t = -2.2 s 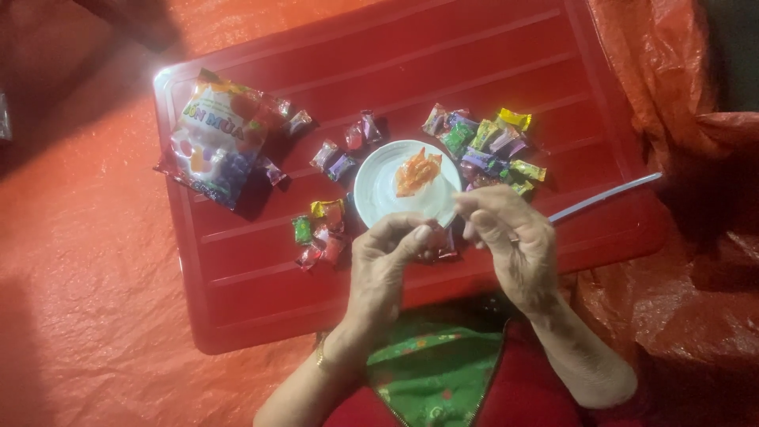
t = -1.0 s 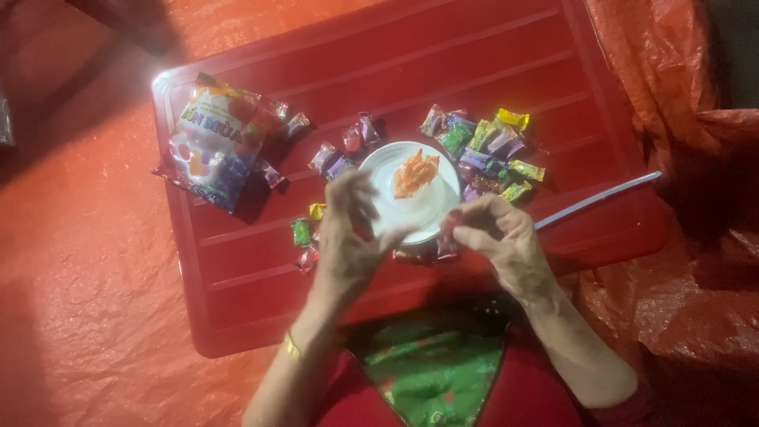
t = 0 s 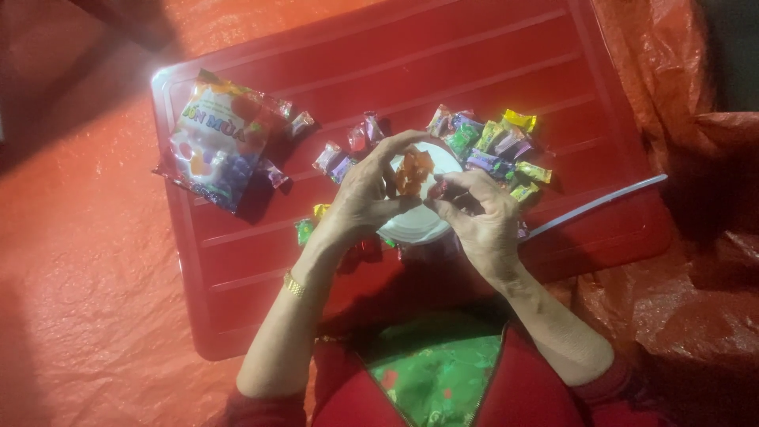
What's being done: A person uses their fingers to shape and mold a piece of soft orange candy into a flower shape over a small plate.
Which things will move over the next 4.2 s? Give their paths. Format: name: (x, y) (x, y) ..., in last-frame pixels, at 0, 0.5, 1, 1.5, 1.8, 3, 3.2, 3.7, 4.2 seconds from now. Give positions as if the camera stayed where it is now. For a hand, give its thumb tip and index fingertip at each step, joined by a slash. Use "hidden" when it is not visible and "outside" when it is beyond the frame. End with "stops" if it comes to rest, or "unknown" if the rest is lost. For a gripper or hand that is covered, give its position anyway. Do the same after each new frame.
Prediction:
small red wrapped candy: (438, 190) (431, 189) (427, 187) (427, 185) (424, 185) (433, 187) (432, 187) (427, 185) (418, 186)
left hand: (423, 202)/(427, 136) (418, 198)/(414, 133) (418, 197)/(409, 135) (413, 194)/(403, 133) (418, 197)/(406, 134) (413, 198)/(405, 137) (415, 197)/(408, 135) (425, 195)/(415, 131) (415, 199)/(403, 128)
right hand: (424, 198)/(439, 177) (418, 198)/(429, 177) (417, 196)/(431, 178) (417, 192)/(429, 178) (415, 193)/(430, 180) (415, 200)/(434, 175) (418, 197)/(440, 179) (415, 196)/(432, 177) (424, 184)/(423, 177)

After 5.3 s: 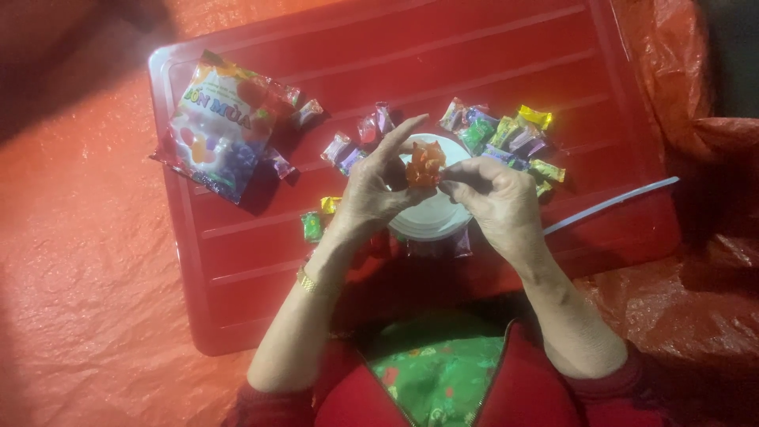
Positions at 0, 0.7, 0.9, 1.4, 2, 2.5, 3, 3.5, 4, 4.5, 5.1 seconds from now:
small red wrapped candy: (440, 177) (445, 179) (448, 179) (438, 189) (447, 181) (448, 187) stops
left hand: (434, 191)/(420, 119) (437, 197)/(431, 138) (434, 196)/(421, 128) (430, 199)/(409, 150) (435, 189)/(415, 151) (442, 197)/(423, 153) (444, 192)/(428, 151) (444, 191)/(426, 146) (446, 199)/(424, 149) (439, 206)/(422, 151) (439, 207)/(420, 150)
right hand: (441, 180)/(446, 169) (444, 184)/(445, 147) (445, 186)/(447, 149) (438, 192)/(444, 160) (443, 192)/(446, 161) (449, 193)/(451, 157) (448, 185)/(448, 161) (435, 198)/(451, 160) (439, 196)/(449, 162) (441, 196)/(452, 164) (440, 193)/(448, 172)

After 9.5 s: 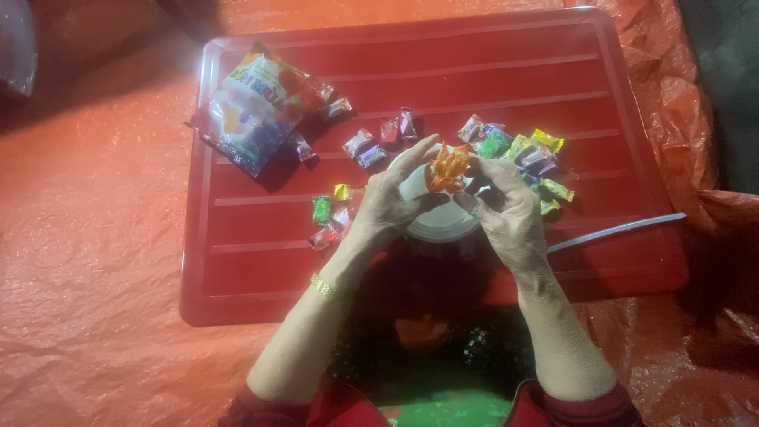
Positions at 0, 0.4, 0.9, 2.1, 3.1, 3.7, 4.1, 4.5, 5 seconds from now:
small red wrapped candy: (461, 183) (463, 182) (479, 188) (500, 201) (421, 255) (449, 251) (460, 249) (462, 247) (442, 254)
left hand: (450, 202)/(435, 135) (452, 199)/(438, 133) (447, 195)/(436, 133) (296, 161)/(251, 126) (411, 263)/(415, 253) (460, 256)/(453, 235) (459, 266)/(461, 260) (466, 251)/(467, 245) (449, 239)/(447, 247)
right hand: (452, 192)/(468, 152) (454, 191)/(472, 151) (470, 186)/(482, 177) (494, 212)/(495, 208) (420, 267)/(424, 240) (450, 257)/(453, 255) (458, 258)/(458, 256) (464, 248)/(462, 243) (459, 246)/(445, 239)

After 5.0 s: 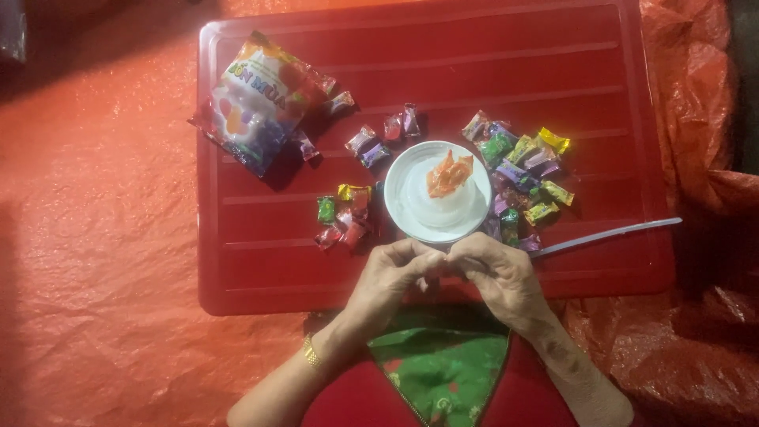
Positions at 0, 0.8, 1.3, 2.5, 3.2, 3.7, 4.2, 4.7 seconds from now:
small red wrapped candy: (439, 268) (444, 259) (453, 256) (452, 252) stops
left hand: (445, 257)/(444, 262) (446, 254)/(441, 251) (453, 249)/(451, 243) (451, 240)/(455, 244) (450, 239)/(451, 237) (456, 242)/(461, 241) (461, 250)/(456, 238) (456, 238)/(464, 242)
right hand: (455, 259)/(442, 254) (445, 260)/(445, 247) (449, 246)/(457, 244) (456, 245)/(454, 242) (447, 247)/(451, 236) (453, 241)/(460, 237) (461, 239)/(454, 236) (457, 241)/(461, 241)

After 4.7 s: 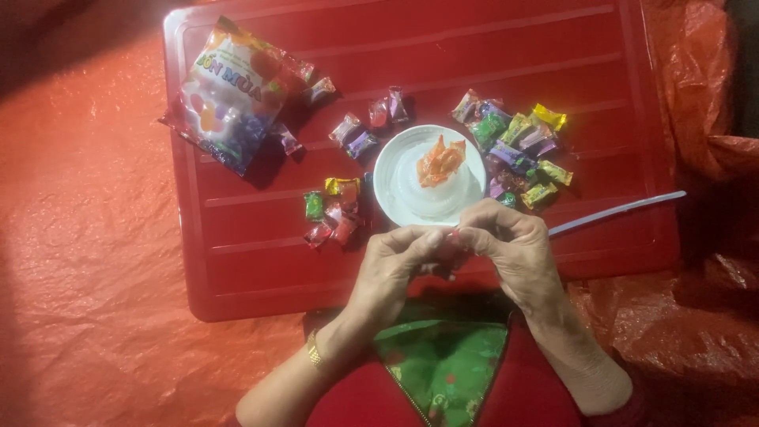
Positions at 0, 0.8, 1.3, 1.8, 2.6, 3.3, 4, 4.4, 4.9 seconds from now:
small red wrapped candy: (451, 243) (451, 243) (450, 245) (451, 244) (454, 245) (446, 243) (445, 244) (430, 252) (424, 265)
left hand: (448, 233)/(457, 235) (452, 237)/(452, 235) (454, 237)/(461, 234) (454, 237)/(456, 232) (457, 244)/(460, 237) (446, 244)/(445, 240) (447, 240)/(449, 240) (431, 255)/(436, 252) (432, 267)/(432, 262)
right hand: (450, 234)/(454, 233) (454, 238)/(453, 233) (454, 237)/(457, 233) (456, 235)/(457, 237) (454, 238)/(455, 231) (440, 238)/(440, 241) (463, 221)/(450, 221) (434, 244)/(434, 249) (430, 251)/(427, 262)

